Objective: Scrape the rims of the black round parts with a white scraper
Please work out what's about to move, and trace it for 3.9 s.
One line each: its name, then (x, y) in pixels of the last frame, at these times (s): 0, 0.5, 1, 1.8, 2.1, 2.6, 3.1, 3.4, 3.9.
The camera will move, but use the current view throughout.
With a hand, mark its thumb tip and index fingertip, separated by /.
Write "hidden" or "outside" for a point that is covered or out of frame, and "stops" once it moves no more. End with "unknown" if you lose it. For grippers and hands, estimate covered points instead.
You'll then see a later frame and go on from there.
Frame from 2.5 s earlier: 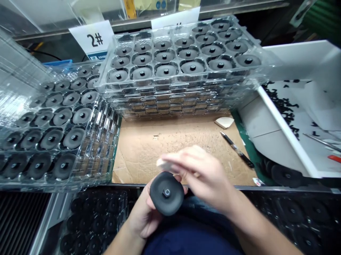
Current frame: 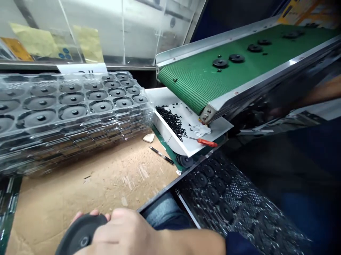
white wedge-shaped scraper: hidden (109, 246) outside (92, 247) (135, 192) (109, 237) (116, 196) (109, 204) (109, 204)
black round part: (84, 239) (98, 254) outside outside (117, 229) (104, 227) (76, 254) outside outside
left hand: (137, 202)/(145, 185) outside/(98, 223) outside (126, 232)/(130, 219) (101, 234)/(118, 208) (100, 243)/(99, 206) outside/(75, 225) outside outside/(63, 234)
right hand: outside (119, 236)/(104, 242) outside (124, 220)/(104, 234) (141, 188)/(132, 187) (122, 232)/(103, 236) (120, 196)/(112, 191) (114, 222)/(108, 214) outside

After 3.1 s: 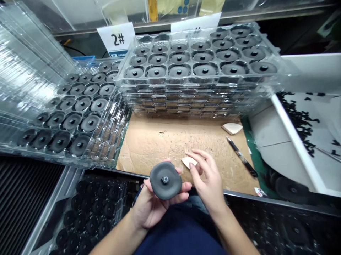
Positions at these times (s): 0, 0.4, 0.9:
black round part: (165, 180) (163, 183) (161, 207)
left hand: (149, 181)/(164, 161) (167, 198)/(142, 165) (169, 231)/(154, 159)
right hand: (191, 164)/(185, 155) (187, 181)/(184, 171) (168, 213)/(164, 212)

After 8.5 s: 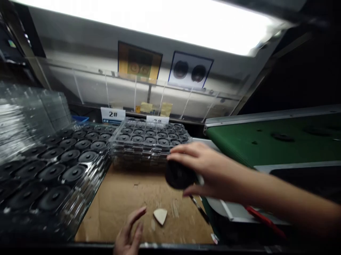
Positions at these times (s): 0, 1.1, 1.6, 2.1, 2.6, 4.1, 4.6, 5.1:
white wedge-shaped scraper: (160, 216) (145, 220) (132, 204) (145, 191) (152, 195) (143, 193) (153, 223) (143, 194)
black round part: (180, 174) (125, 215) (132, 211) (144, 218) (147, 236) hidden (131, 210) (136, 216)
right hand: (184, 192)/(169, 156) (152, 217)/(149, 214) (132, 212)/(124, 209) (154, 206)/(145, 206) (155, 205)/(148, 199) (150, 204)/(139, 204) (153, 223)/(148, 221) (148, 207)/(141, 201)

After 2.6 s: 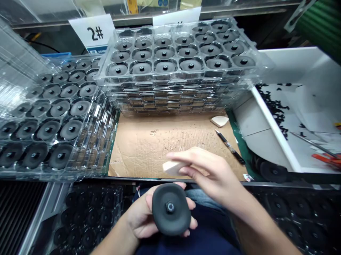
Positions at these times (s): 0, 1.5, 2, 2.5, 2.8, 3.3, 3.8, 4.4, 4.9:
white wedge-shaped scraper: (174, 167) (153, 182) (178, 198) (155, 176) (161, 171) (194, 171) (148, 180) (179, 172) (154, 182)
black round part: (170, 208) hidden (142, 180) (152, 184) (159, 181) (153, 176) (159, 192) (154, 182) (162, 194)
right hand: (180, 172)/(167, 164) (172, 185)/(151, 183) (177, 186)/(170, 181) (169, 182)/(155, 173) (173, 184)/(160, 168) (198, 166)/(193, 158) (156, 186)/(145, 180) (183, 171)/(176, 164) (176, 184)/(164, 169)

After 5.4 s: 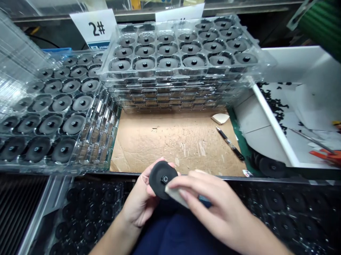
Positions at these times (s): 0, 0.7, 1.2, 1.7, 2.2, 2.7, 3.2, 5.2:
white wedge-shaped scraper: (176, 195) hidden hidden (159, 159) (176, 161) (178, 155) (162, 159) (162, 159)
black round part: (164, 180) (169, 190) (166, 184) (163, 178) (156, 169) (150, 174) (155, 181) outside
left hand: (165, 188)/(165, 162) (165, 180)/(180, 177) unknown
right hand: (180, 191)/(166, 188) (182, 171)/(174, 166) (175, 186)/(159, 186) (172, 161)/(159, 161) (174, 161)/(166, 153) (177, 154)/(170, 149) (173, 175)/(166, 163) (176, 103)/(174, 112)

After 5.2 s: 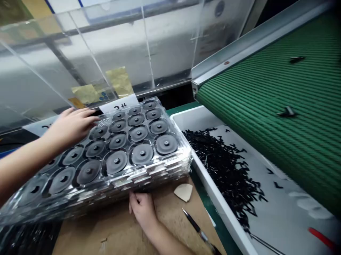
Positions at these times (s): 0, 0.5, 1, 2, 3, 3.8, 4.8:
right hand: (125, 192)/(126, 204) (120, 207)/(122, 203) (154, 241)/(162, 228) (199, 142)/(205, 138) unknown

